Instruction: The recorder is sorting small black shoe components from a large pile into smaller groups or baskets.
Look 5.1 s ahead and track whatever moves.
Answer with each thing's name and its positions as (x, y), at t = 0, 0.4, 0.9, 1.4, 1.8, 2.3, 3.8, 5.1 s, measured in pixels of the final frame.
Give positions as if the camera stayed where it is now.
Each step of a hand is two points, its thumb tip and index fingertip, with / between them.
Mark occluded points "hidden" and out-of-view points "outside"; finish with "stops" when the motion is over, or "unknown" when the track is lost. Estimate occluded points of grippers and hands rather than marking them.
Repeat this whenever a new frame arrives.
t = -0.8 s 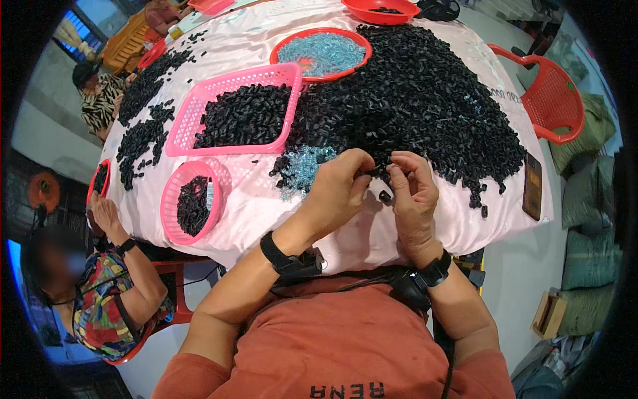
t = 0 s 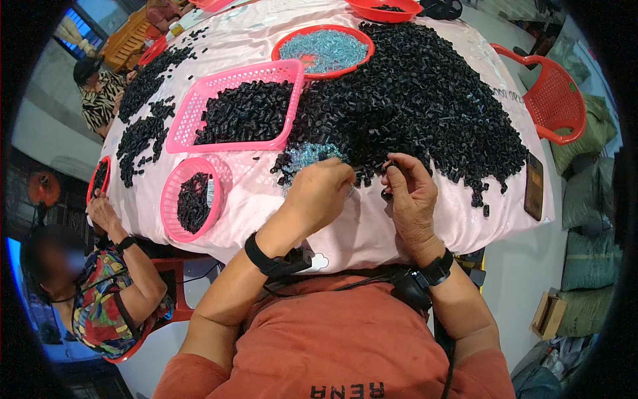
small black plastic component: (390, 164) (384, 166) (379, 169) (386, 166) (393, 161) (389, 163) (380, 171) (377, 172)
left hand: (347, 185)/(350, 178) (353, 194)/(354, 193) (353, 183)/(361, 174) (357, 195)/(360, 188) (339, 185)/(344, 179) (356, 195)/(356, 192) (369, 171)/(370, 167) (370, 168)/(372, 165)
right hand: (389, 169)/(387, 159) (384, 173)/(385, 162) (381, 175)/(382, 164) (387, 171)/(387, 161) (394, 167)/(394, 157) (392, 168)/(391, 159) (379, 178)/(381, 168) (373, 179)/(370, 172)

